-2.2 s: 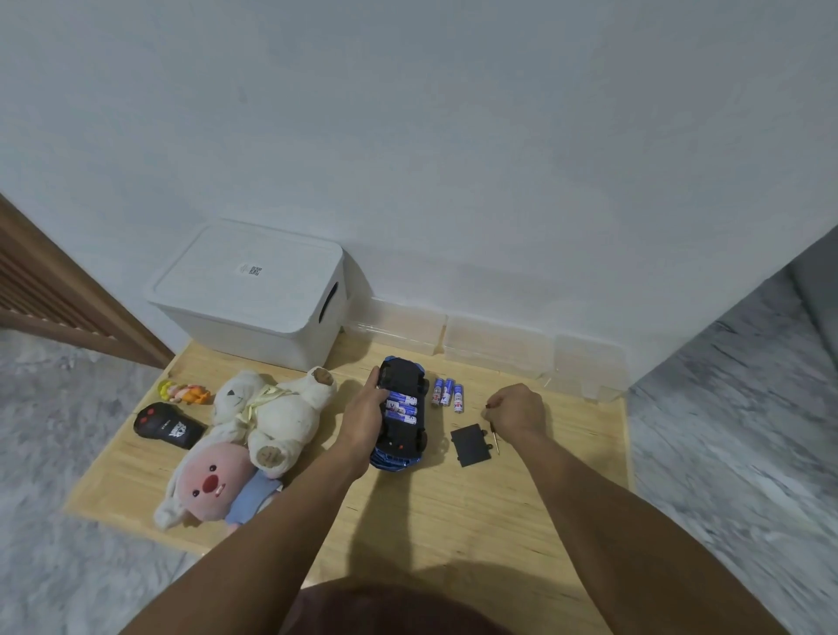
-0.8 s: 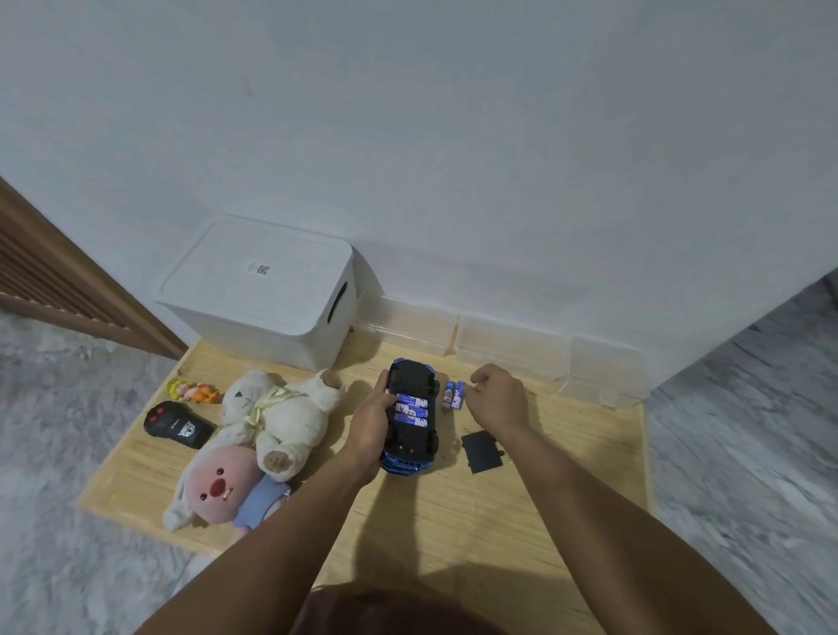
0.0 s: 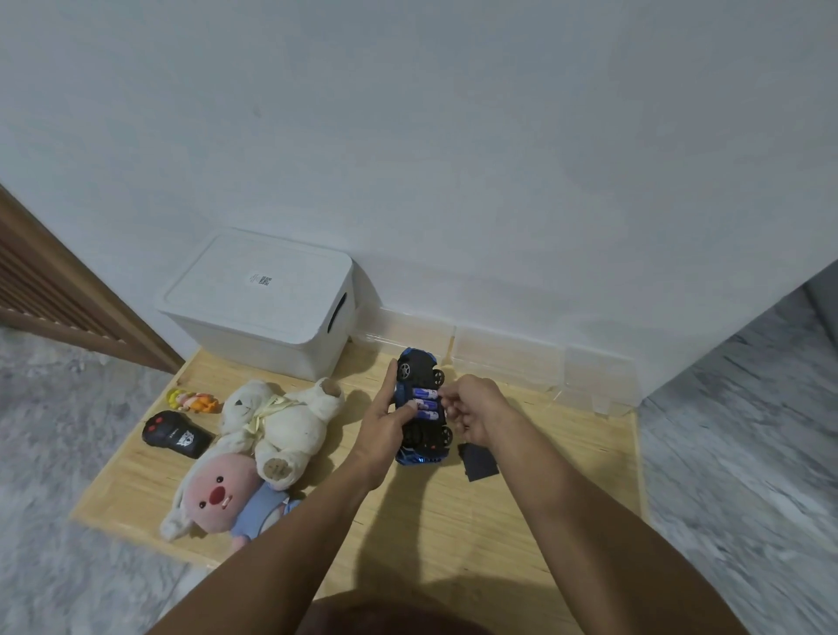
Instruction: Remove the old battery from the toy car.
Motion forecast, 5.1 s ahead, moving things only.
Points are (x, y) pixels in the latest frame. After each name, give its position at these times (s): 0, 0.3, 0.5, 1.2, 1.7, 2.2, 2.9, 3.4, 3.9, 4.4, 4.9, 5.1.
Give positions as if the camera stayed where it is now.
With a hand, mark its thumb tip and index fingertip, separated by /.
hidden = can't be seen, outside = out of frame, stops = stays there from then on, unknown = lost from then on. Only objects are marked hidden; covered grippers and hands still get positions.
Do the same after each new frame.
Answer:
blue toy car: (420, 407) (418, 404) (418, 407) (423, 409) (424, 414) (418, 407) (412, 393) (415, 396) (388, 412) (388, 426) (382, 439) (365, 445)
blue and white AA battery: (426, 393) (422, 386) (437, 373) hidden hidden hidden (459, 415) (474, 405) (488, 396) (495, 422) (548, 441) (576, 442)
blue and white AA battery: (426, 405) (425, 400) (420, 402) (429, 407) (429, 412) (437, 382) hidden hidden (493, 400) (504, 423) (559, 444) (587, 445)
blue and white AA battery: (427, 415) (425, 411) (420, 411) (429, 416) (432, 422) (420, 411) (418, 401) (423, 398) (485, 387) (493, 412) (550, 432) (581, 436)
left hand: (416, 407)/(400, 361) (413, 403)/(396, 358) (411, 403)/(395, 362) (417, 429)/(403, 362) (421, 431)/(408, 364) (408, 402)/(395, 359) (401, 383)/(401, 366) (407, 385)/(402, 367) (387, 393)/(393, 394) (418, 446)/(373, 408) (418, 445)/(381, 420) (467, 427)/(443, 400)
right hand: (442, 397)/(439, 399) (431, 385)/(436, 387) (447, 369)/(452, 369) (420, 400)/(416, 397) (424, 402)/(424, 400) (441, 377)/(433, 375) (439, 404)/(433, 407) (431, 395)/(444, 396) (480, 390)/(466, 377) (493, 409)/(482, 398) (546, 430)/(537, 418) (580, 440)/(571, 424)

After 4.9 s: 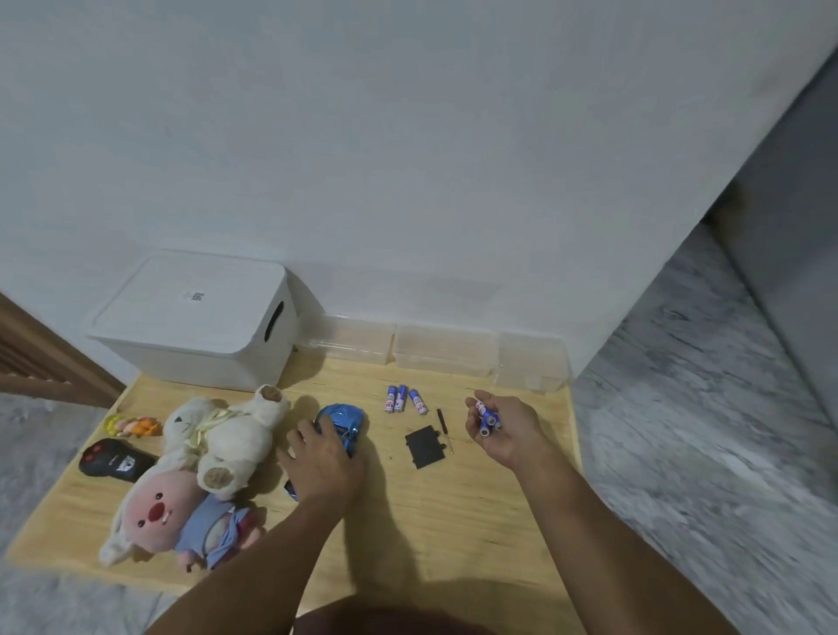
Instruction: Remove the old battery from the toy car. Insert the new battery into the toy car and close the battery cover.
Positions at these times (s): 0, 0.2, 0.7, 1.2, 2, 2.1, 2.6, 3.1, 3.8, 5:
blue toy car: (333, 441) (316, 449) (316, 449) (316, 449) (316, 449) (316, 449) (316, 449) (316, 449) (336, 450) (361, 347)
blue and white AA battery: (486, 420) (512, 418) (546, 388) (541, 360) (503, 362) stops
blue and white AA battery: (492, 420) (519, 418) (557, 386) hidden hidden hidden hidden hidden hidden hidden
blue and white AA battery: (483, 410) (513, 410) (550, 377) hidden hidden hidden hidden hidden hidden hidden
blue and white AA battery: (418, 401) (418, 401) (418, 401) (418, 401) (418, 401) (418, 401) (418, 401) (418, 401) (413, 399) (356, 324)
left hand: (362, 440)/(325, 420) (406, 416)/(382, 393) (525, 374)/(513, 339) (514, 361)/(517, 319) (497, 404)/(510, 360) (496, 403)/(512, 358) (497, 412)/(509, 358) (400, 399)/(393, 380) (347, 459)/(315, 415) (332, 330)/(364, 331)
right hand: (479, 408)/(471, 398) (511, 414)/(504, 401) (548, 366)/(544, 357) (559, 363)/(562, 354) (537, 391)/(542, 368) (532, 394)/(540, 371) (533, 398)/(546, 373) (458, 399)/(457, 388) (423, 405)/(424, 397) (369, 320)/(371, 318)

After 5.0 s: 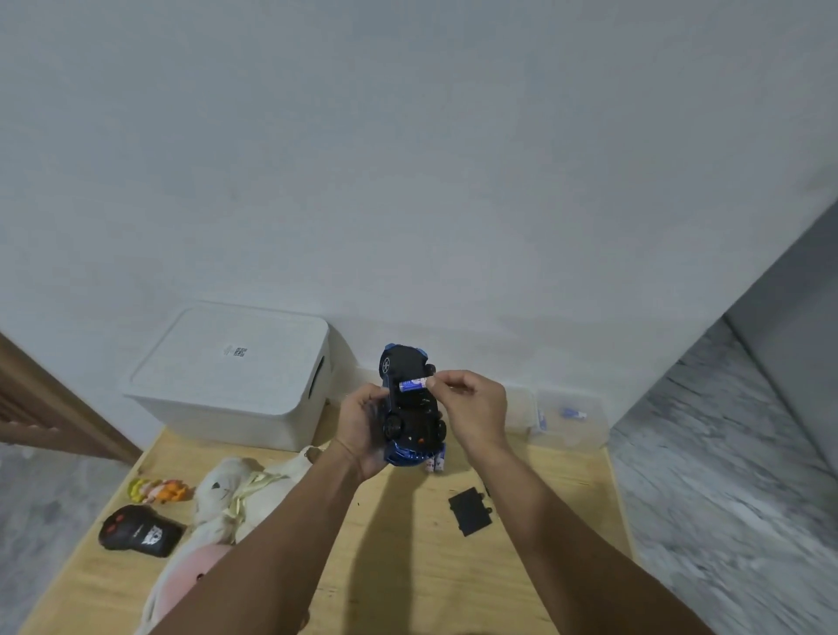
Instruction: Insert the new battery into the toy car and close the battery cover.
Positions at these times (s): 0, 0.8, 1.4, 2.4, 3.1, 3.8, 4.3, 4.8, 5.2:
blue toy car: (410, 406) (395, 429) (382, 445) (396, 443) (415, 436) (410, 439) (388, 444) (372, 436) (371, 431)
blue and white AA battery: (412, 385) (396, 412) (384, 431) hidden hidden (414, 423) (388, 426) (369, 421) (369, 416)
blue and white AA battery: (440, 460) (440, 454) (440, 451) (406, 429) (424, 427) (414, 433) (389, 436) (371, 431) (372, 425)
blue and white AA battery: (431, 465) (431, 465) (431, 465) (431, 465) (431, 465) (431, 465) (431, 465) (427, 453) (409, 412)
left hand: (392, 393)/(420, 392) (386, 400)/(411, 411) (378, 418)/(395, 431) (390, 412)/(414, 424) (426, 423)/(427, 424) (407, 420)/(406, 420) (377, 411)/(386, 424) (350, 410)/(371, 423) (351, 406)/(374, 414)
right hand: (428, 382)/(432, 381) (436, 420)/(417, 407) (441, 455)/(442, 436) (402, 429)/(398, 422) (426, 430)/(426, 425) (416, 431)/(427, 427) (431, 418)/(431, 436) (430, 460)/(437, 453) (414, 422)/(412, 416)

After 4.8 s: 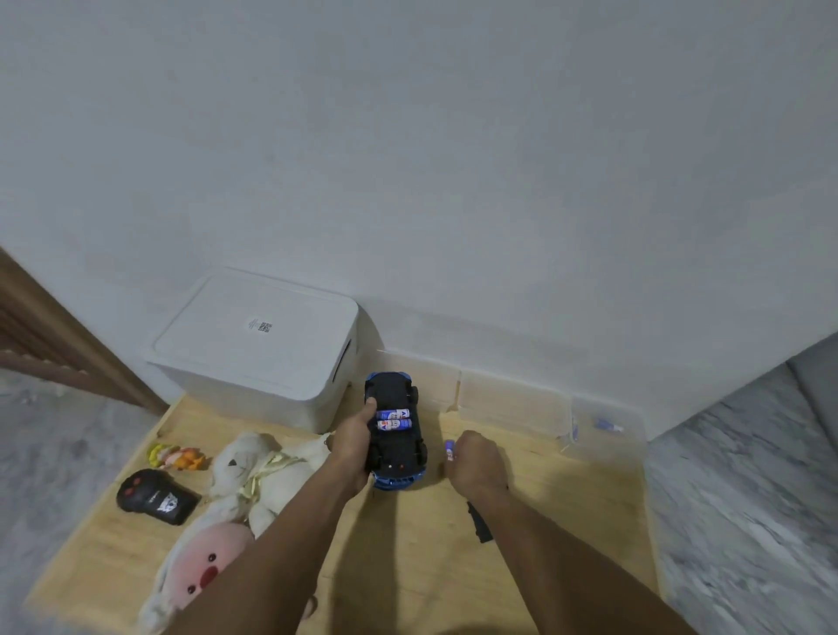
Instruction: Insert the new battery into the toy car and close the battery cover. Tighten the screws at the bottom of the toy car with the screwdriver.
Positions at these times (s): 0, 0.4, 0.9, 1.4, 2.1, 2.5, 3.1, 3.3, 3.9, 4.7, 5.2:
blue toy car: (394, 429) (395, 424) (401, 419) (403, 420) (439, 450) (436, 465) (422, 473) (419, 476) (427, 465) (442, 454) (448, 452)
black battery cover: (479, 522) (479, 522) (479, 522) (479, 522) (479, 522) (479, 522) (481, 509) (478, 509) (496, 445) (460, 446) (453, 450)
blue and white AA battery: (393, 414) (394, 409) (401, 400) (404, 403) (441, 433) (438, 448) (422, 456) (419, 458) (429, 448) (434, 435) hidden
blue and white AA battery: (394, 424) (396, 419) (402, 410) (407, 412) (441, 443) (437, 458) (422, 466) (419, 469) (428, 458) (434, 446) hidden
blue and white AA battery: (449, 450) (436, 408) (414, 418) (412, 423) (442, 454) (438, 469) (423, 477) (420, 479) (430, 469) (444, 461) hidden
left hand: (375, 400)/(394, 415) (376, 396)/(399, 408) (403, 420)/(410, 406) (409, 419)/(408, 407) (433, 425)/(441, 433) (420, 445)/(441, 453) (406, 454)/(423, 461) (403, 456)/(419, 464) (413, 444)/(431, 453) (426, 431)/(449, 441) (431, 429)/(454, 437)
right hand: (452, 459)/(460, 453) (441, 421)/(440, 415) (430, 414)/(419, 407) (431, 448)/(423, 425) (510, 454)/(507, 416) (512, 506)/(517, 499) (480, 518)/(493, 487) (481, 521)/(489, 475) (495, 441)/(501, 428) (467, 424)/(468, 430) (458, 420)/(465, 436)

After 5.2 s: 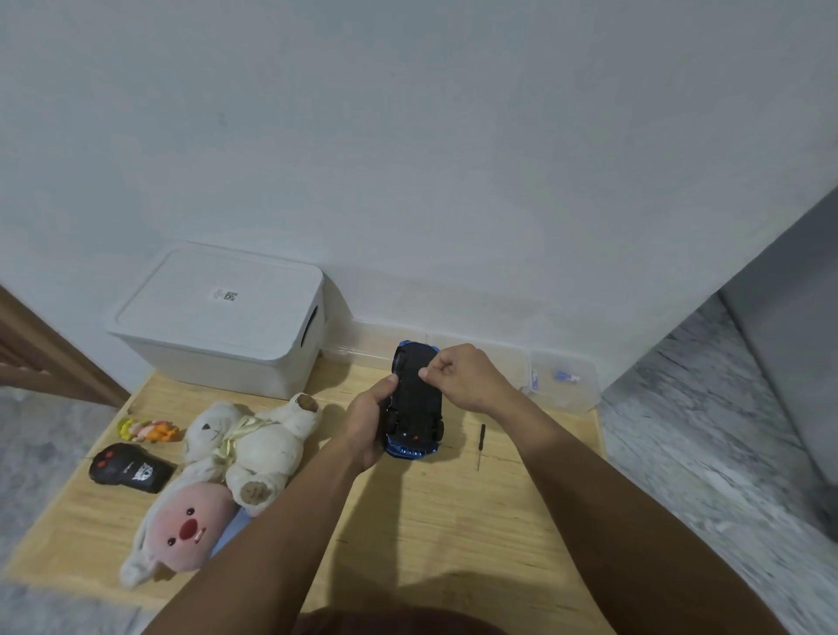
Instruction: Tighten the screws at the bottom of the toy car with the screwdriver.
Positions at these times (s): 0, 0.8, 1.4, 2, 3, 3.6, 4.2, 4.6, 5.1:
black battery cover: (416, 394) (416, 396) (423, 381) (429, 374) (420, 397) (419, 399) (417, 399) (412, 397) (414, 404)
right hand: (421, 368)/(428, 383) (419, 373)/(427, 382) (434, 363)/(432, 375) (439, 372)/(423, 361) (429, 379)/(414, 374) (429, 382)/(414, 377) (429, 381)/(412, 374) (419, 386)/(409, 367) (426, 387)/(413, 383)

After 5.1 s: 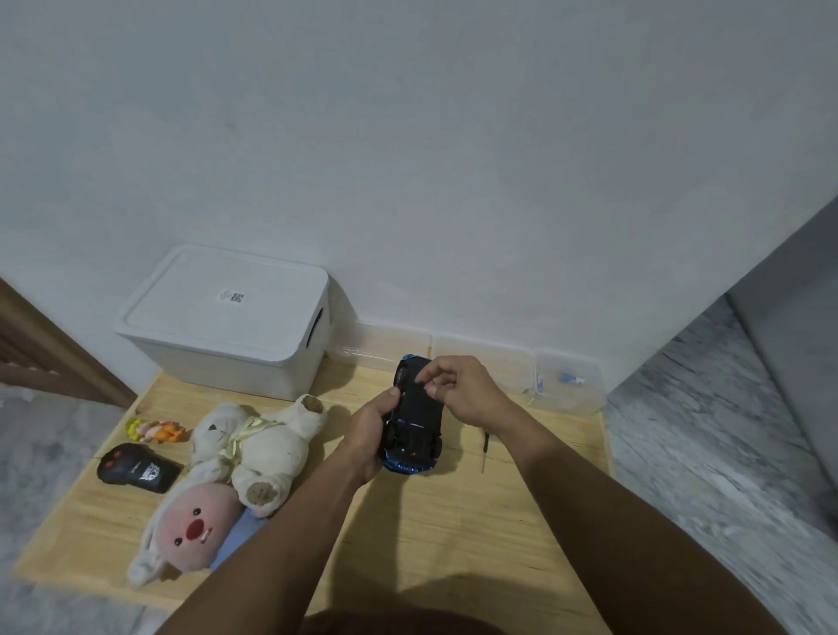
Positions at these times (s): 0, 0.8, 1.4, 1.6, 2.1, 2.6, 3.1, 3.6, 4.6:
blue toy car: (414, 414) (417, 415) (385, 434) (384, 439) (384, 438) (378, 438) (384, 439) (396, 429) (408, 418)
black battery cover: (419, 406) (420, 408) (388, 429) (386, 434) (387, 433) (380, 433) (387, 434) (400, 424) (410, 413)
small black screwdriver: (484, 448) (484, 448) (484, 448) (484, 448) (478, 422) hidden hidden hidden hidden
left hand: (398, 392)/(419, 399) (402, 391)/(423, 399) (384, 417)/(387, 417) (385, 420)/(386, 424) (384, 421)/(387, 423) (378, 421)/(380, 423) (385, 422)/(384, 423) (395, 425)/(397, 411) (408, 416)/(410, 398)
right hand: (431, 389)/(418, 385) (427, 389)/(416, 380) (490, 432)/(483, 426) (499, 444)/(505, 441) (480, 437)/(486, 430) (442, 466)/(435, 465) (433, 462)/(432, 465) (423, 398)/(418, 402) (426, 393)/(422, 394)

